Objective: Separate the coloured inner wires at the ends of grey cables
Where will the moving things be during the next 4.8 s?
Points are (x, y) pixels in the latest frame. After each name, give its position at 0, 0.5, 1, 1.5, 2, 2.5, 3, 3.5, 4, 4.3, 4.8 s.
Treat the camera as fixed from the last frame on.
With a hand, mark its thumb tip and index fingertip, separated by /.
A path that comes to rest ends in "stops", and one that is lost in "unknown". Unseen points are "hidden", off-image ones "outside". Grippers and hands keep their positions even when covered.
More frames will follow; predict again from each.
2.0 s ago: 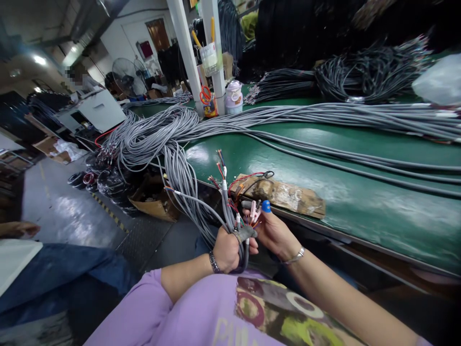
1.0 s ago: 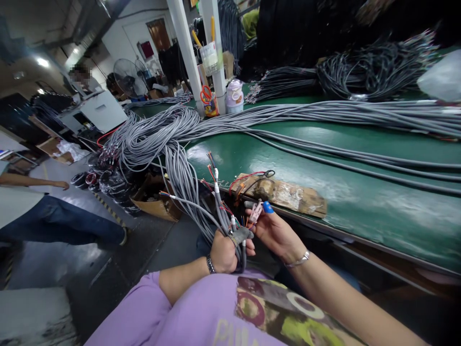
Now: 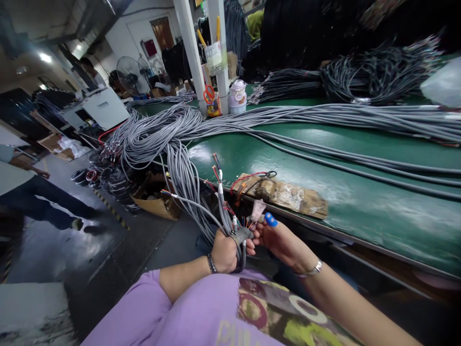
bunch of grey cables with coloured wire ends: (226, 223) (226, 224) (221, 222) (223, 223) (222, 219) (228, 215) (228, 220) (226, 224) (233, 236) (213, 231) (228, 234)
left hand: (251, 227)/(250, 233) (249, 233)/(249, 234) (245, 232)/(246, 231) (249, 235)/(250, 233) (248, 232)/(249, 229) (253, 230)/(254, 227) (251, 233)/(254, 234) (246, 232)/(252, 236) (251, 243)/(260, 249) (231, 230)/(238, 230) (245, 237)/(246, 239)
right hand: (263, 216)/(255, 224) (253, 228)/(255, 230) (255, 230)/(255, 231) (253, 230)/(253, 235) (261, 207)/(254, 216) (263, 200)/(253, 215) (271, 209)/(258, 223) (272, 247)/(264, 243) (247, 240)/(245, 238) (250, 238)/(250, 239) (243, 247)/(241, 240)

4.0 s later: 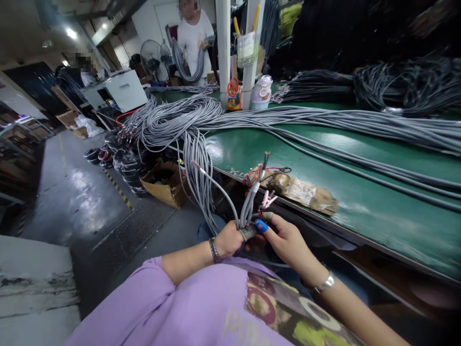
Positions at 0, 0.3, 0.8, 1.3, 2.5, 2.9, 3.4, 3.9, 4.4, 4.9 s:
bunch of grey cables with coloured wire ends: (242, 219) (223, 212) (237, 218) (235, 215) (240, 221) (232, 215) (233, 214) (236, 217) (236, 218) (230, 214)
left hand: (259, 227)/(266, 235) (242, 213)/(247, 216) (253, 222)/(253, 225) (253, 220)/(260, 219) (260, 232)/(252, 236) (252, 221)/(249, 233) (255, 222)/(248, 228) (258, 229)/(250, 235) (258, 230)/(247, 233) (251, 220)/(247, 231)
right hand: (256, 223)/(254, 222) (260, 221)/(259, 224) (252, 229)/(250, 224) (248, 230)/(248, 228) (250, 222)/(256, 228) (254, 217)/(255, 224) (252, 219)/(254, 222) (253, 217)/(257, 224) (247, 222)/(250, 226) (253, 219)/(255, 226)

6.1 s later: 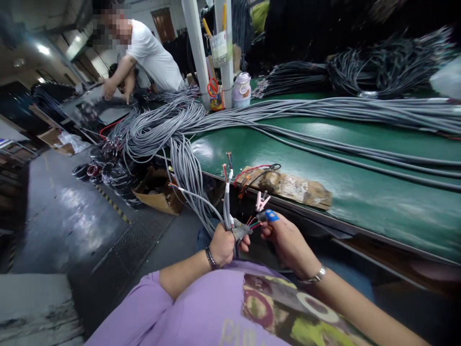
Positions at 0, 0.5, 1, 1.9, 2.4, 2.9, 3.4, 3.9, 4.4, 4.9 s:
bunch of grey cables with coloured wire ends: (227, 219) (232, 221) (225, 219) (224, 219) (227, 219) (224, 217) (234, 210) (241, 211) (237, 215) (234, 212)
left hand: (251, 225)/(246, 234) (255, 226)/(249, 236) (247, 221)/(244, 231) (246, 221)/(243, 229) (248, 221)/(244, 232) (244, 219)/(240, 229) (258, 219)/(249, 224) (266, 220)/(257, 224) (263, 224)/(254, 229) (258, 218)/(251, 222)
right hand: (264, 213)/(263, 223) (252, 223)/(256, 229) (251, 224)/(254, 228) (249, 224)/(253, 229) (249, 222)/(253, 226) (255, 222)/(262, 229) (270, 195)/(259, 205) (268, 189)/(258, 197) (267, 195)/(258, 199) (270, 192)/(255, 201)

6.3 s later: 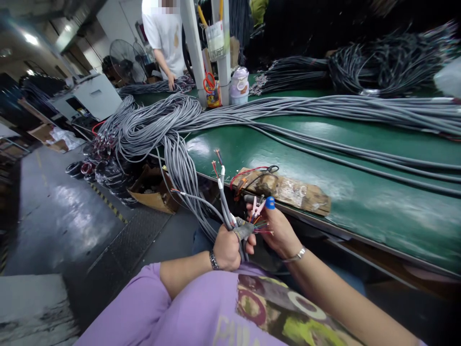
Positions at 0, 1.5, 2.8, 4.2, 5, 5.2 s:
bunch of grey cables with coloured wire ends: (228, 218) (225, 219) (232, 229) (232, 215) (232, 221) (228, 221)
left hand: (254, 223)/(247, 231) (250, 221)/(245, 229) (257, 240)/(250, 246) (257, 225)/(254, 231) (258, 229)/(254, 234) (256, 229)/(249, 237)
right hand: (268, 198)/(251, 207) (266, 195)/(251, 204) (249, 234)/(250, 240) (267, 200)/(258, 213) (270, 204)/(252, 216) (260, 222)/(253, 228)

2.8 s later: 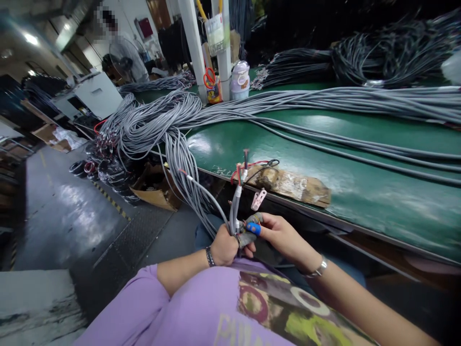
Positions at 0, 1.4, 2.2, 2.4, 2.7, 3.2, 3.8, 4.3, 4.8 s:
bunch of grey cables with coloured wire ends: (233, 222) (233, 208) (233, 214) (229, 214) (230, 215) (226, 215) (227, 216) (224, 212) (230, 210)
left hand: (258, 232)/(251, 239) (258, 218)/(255, 224) (258, 221)/(255, 227) (256, 222)/(250, 229) (256, 223)/(251, 231) (250, 219)/(247, 228) (253, 221)/(249, 232) (249, 217)/(247, 224) (256, 213)/(252, 224)
right hand: (250, 226)/(251, 233) (267, 193)/(259, 207) (271, 197)/(253, 210) (261, 214)/(254, 221) (251, 219)/(257, 226) (251, 217)/(251, 222) (250, 218)/(253, 224) (275, 195)/(258, 207) (266, 191)/(247, 203)

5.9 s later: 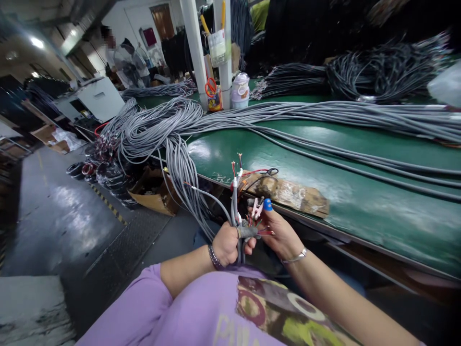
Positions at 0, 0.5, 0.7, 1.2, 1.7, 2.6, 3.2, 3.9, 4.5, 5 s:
bunch of grey cables with coloured wire ends: (234, 217) (229, 225) (240, 230) (230, 223) (221, 224) (232, 218) (226, 220) (234, 217) (230, 217) (234, 222)
left hand: (258, 228)/(253, 232) (255, 233)/(249, 241) (267, 246)/(256, 256) (254, 230)/(250, 241) (244, 227)/(244, 237) (257, 223)/(252, 231) (252, 228)/(249, 236) (257, 224)/(256, 232) (253, 231)/(251, 232) (257, 234)/(250, 244)
right hand: (265, 198)/(250, 206) (263, 221)/(256, 229) (252, 236)/(255, 241) (258, 233)/(259, 235) (247, 228)/(253, 234) (263, 199)/(254, 212) (264, 201)/(258, 210) (264, 198)/(250, 209) (263, 205)/(252, 212) (249, 227)/(251, 224)

